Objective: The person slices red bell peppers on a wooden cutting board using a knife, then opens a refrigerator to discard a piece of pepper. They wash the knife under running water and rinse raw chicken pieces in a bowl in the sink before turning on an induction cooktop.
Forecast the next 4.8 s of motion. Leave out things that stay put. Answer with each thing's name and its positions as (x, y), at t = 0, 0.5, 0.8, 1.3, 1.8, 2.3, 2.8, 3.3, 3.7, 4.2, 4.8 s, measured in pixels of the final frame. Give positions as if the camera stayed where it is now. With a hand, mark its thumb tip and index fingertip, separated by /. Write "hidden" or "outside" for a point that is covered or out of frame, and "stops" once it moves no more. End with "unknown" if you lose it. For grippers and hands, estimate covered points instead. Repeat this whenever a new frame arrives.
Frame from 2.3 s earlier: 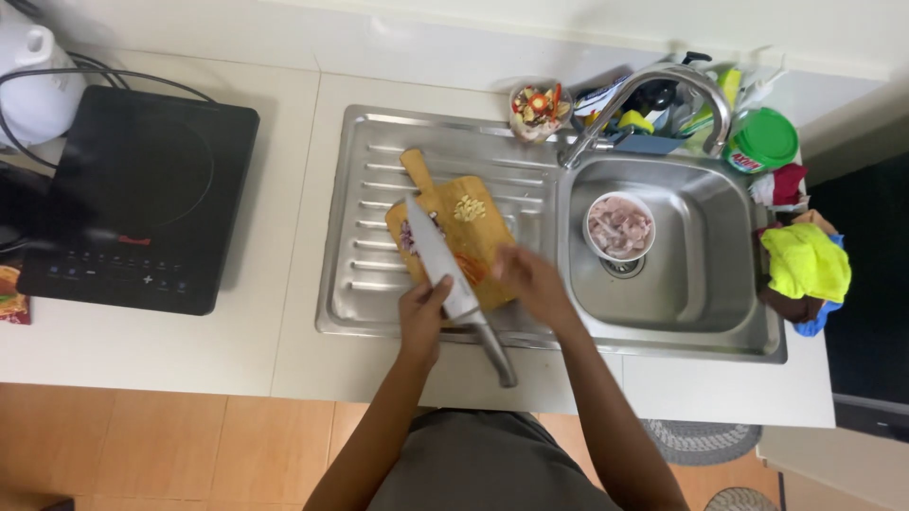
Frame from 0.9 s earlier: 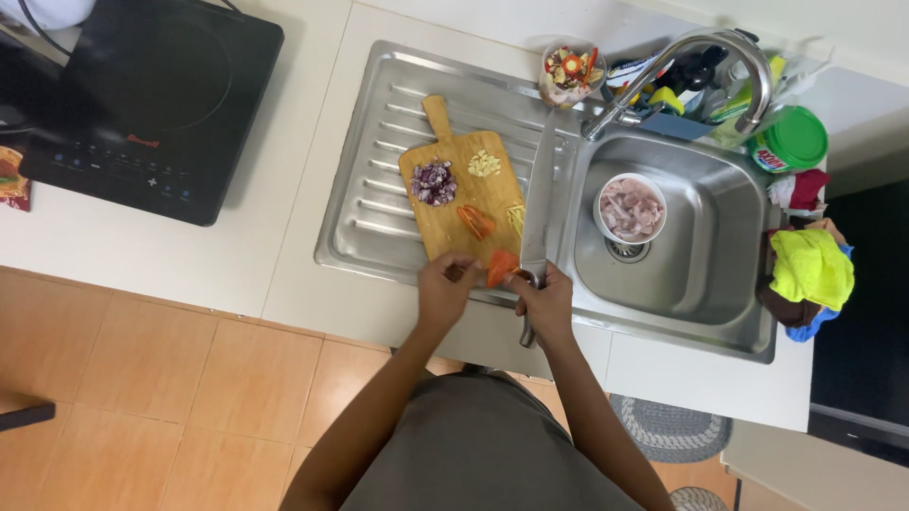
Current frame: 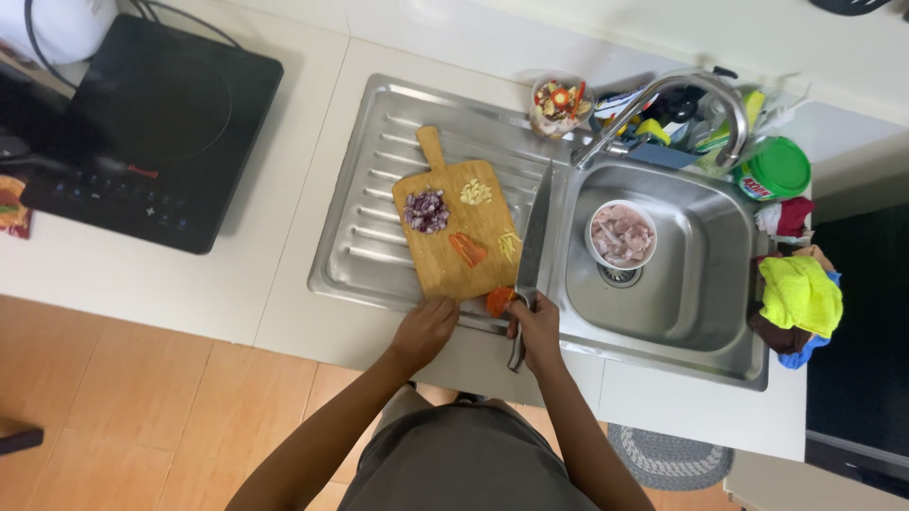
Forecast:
large steel chef's knife: (531, 267) (558, 305) (578, 320) (519, 256) (473, 217) (497, 246) (488, 293) (474, 287) (474, 288) (473, 294) (475, 304)
red bell pepper piece (cut into strips): (498, 299) (521, 326) (537, 339) (477, 295) (411, 300) (452, 257) (454, 253) stops
left hand: (449, 323)/(455, 307) (533, 188)/(537, 179) (568, 179)/(572, 142) (474, 295)/(477, 292) (410, 300)/(413, 296) (452, 258)/(449, 260) (449, 276)/(452, 253) (449, 276)/(456, 256) stops
right hand: (509, 302)/(510, 301) (532, 331)/(530, 331) (547, 341)/(545, 343) (496, 291)/(500, 297) (483, 254)/(493, 248) (487, 280)/(502, 277) (486, 345)/(505, 307) (475, 343)/(488, 292) (479, 348)/(489, 294) (477, 354)/(485, 298) (481, 362)/(490, 311)

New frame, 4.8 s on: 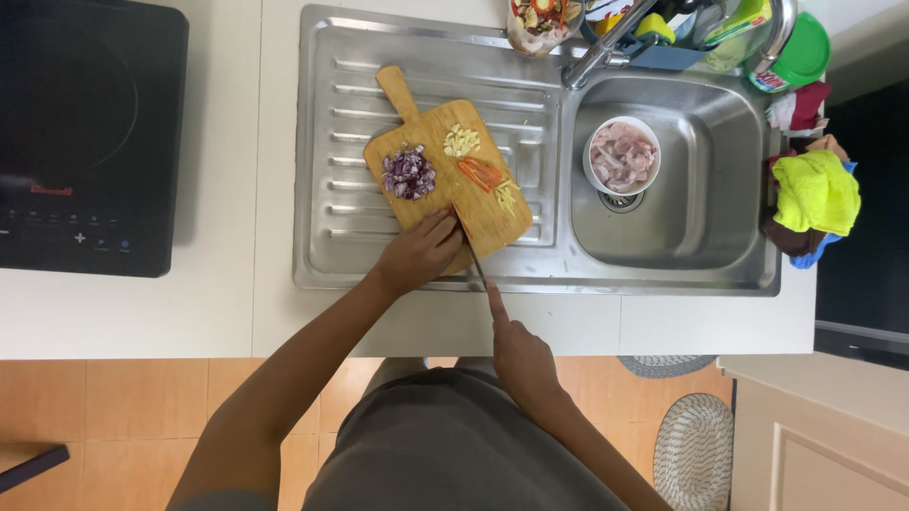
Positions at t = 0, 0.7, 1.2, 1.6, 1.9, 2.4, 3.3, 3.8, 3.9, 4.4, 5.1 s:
large steel chef's knife: (483, 277) (481, 258) (486, 272) (489, 282) (485, 281) stops
right hand: (500, 337)/(500, 283) (492, 302)/(496, 254) (495, 322)/(501, 271) (502, 336)/(502, 281) (503, 341)/(500, 283) (499, 352)/(492, 288) (503, 348)/(497, 288) (503, 348)/(491, 284) stops

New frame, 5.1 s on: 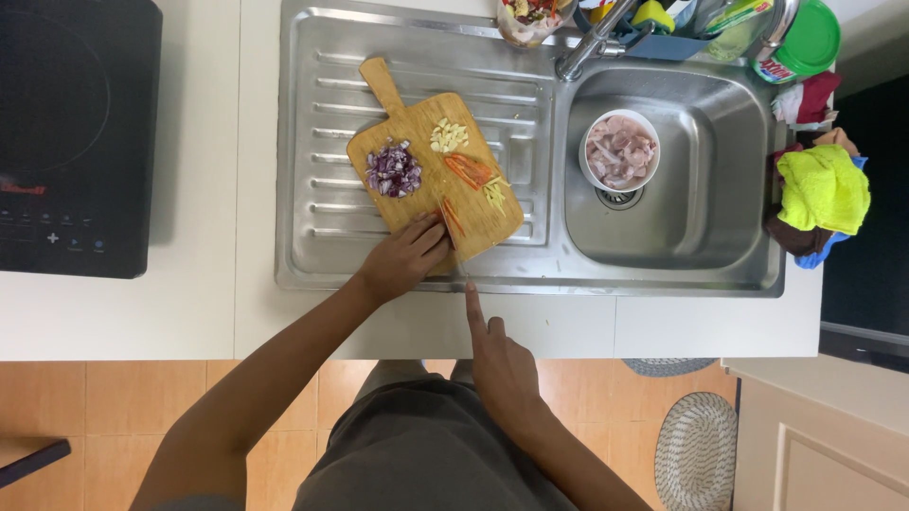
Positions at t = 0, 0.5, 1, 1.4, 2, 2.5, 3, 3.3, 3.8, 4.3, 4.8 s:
large steel chef's knife: (467, 284) (466, 278) (471, 285) (477, 296) (474, 284) (470, 283) (467, 282) (457, 259) (457, 257) (460, 257) (466, 266)
right hand: (490, 350)/(477, 286) (488, 343)/(473, 278) (494, 352)/(480, 286) (500, 362)/(490, 303) (489, 344)/(488, 284) (489, 346)/(480, 286) (486, 348)/(475, 287) (475, 318)/(465, 259) (482, 327)/(472, 265) (485, 317)/(475, 255) (475, 318)/(480, 261)

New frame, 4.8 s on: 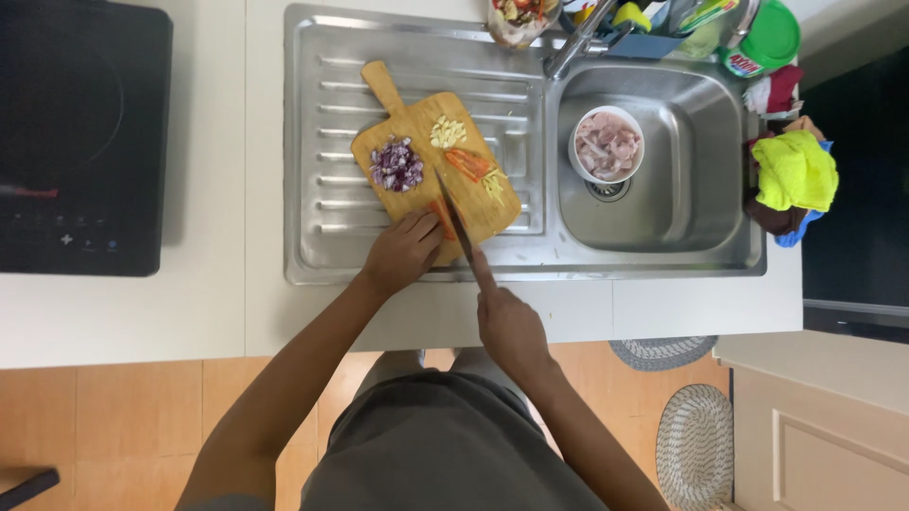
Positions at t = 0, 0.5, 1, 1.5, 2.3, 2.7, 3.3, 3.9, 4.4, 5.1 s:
large steel chef's knife: (470, 251) (472, 276) (468, 273) (480, 294) (476, 276) (476, 278) (477, 282) (465, 268) (470, 270) (475, 264)
right hand: (481, 301)/(484, 245) (477, 309)/(490, 308) (484, 310)/(490, 302) (495, 329)/(502, 328) (486, 313)/(499, 314) (488, 318)/(500, 319) (486, 320)/(497, 324) (475, 306)/(486, 305) (480, 308)/(492, 308) (482, 302)/(494, 300)

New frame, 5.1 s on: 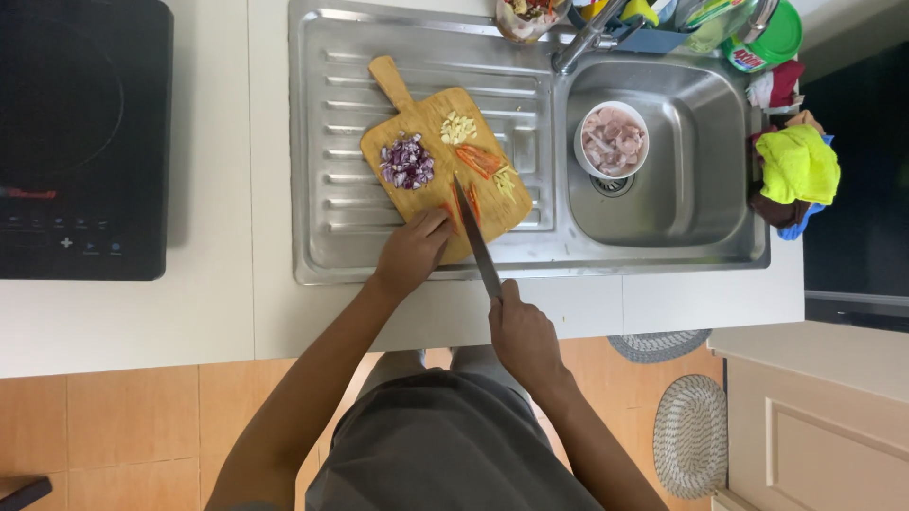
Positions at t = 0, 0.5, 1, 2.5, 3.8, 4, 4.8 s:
large steel chef's knife: (486, 264) (478, 274) (475, 268) (475, 283) (470, 267) (491, 269) (554, 250)
left hand: (445, 240)/(450, 226) (448, 238)/(448, 225) (447, 238)/(450, 225) (440, 238)/(442, 222) (441, 232)/(441, 220) (442, 220)/(445, 207) (462, 158)/(470, 154)
right hand: (493, 303)/(505, 301) (485, 313)/(497, 315) (485, 306)/(496, 307) (483, 317)/(497, 319) (479, 303)/(492, 299) (499, 305)/(512, 303) (559, 280)/(572, 279)

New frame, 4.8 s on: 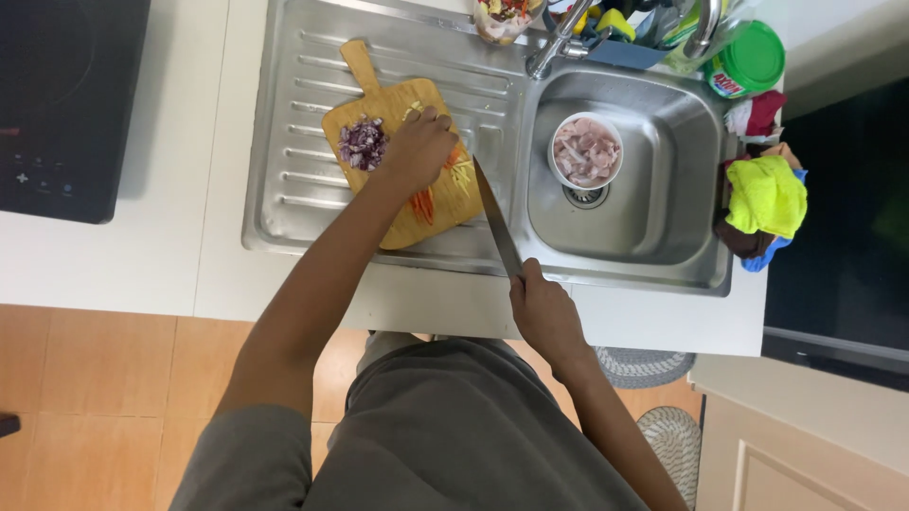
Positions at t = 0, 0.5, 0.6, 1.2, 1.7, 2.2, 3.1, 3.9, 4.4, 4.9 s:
large steel chef's knife: (507, 247) (446, 263) (454, 257) (446, 242) (481, 231) (487, 234) (445, 150) (290, 104) stops
orange-red bell pepper wedge: (453, 155) (389, 166) (379, 181) (357, 217) (401, 193) (413, 193) (367, 242) (484, 291) (554, 240) (631, 306)
left hand: (436, 151)/(445, 148) (386, 161)/(379, 156) (375, 176)/(373, 174) (356, 206)/(358, 204) (403, 188)/(401, 178) (414, 188)/(411, 185) (366, 233)/(366, 234) (481, 278)/(478, 279) (548, 225)/(545, 227) (627, 293)/(624, 291)
right hand: (513, 280)/(528, 281) (456, 297)/(467, 289) (459, 290)/(471, 288) (430, 293)/(444, 252) (460, 263)/(470, 234) (471, 265)/(477, 232) (446, 198)/(443, 166) (681, 416)/(680, 396) unknown

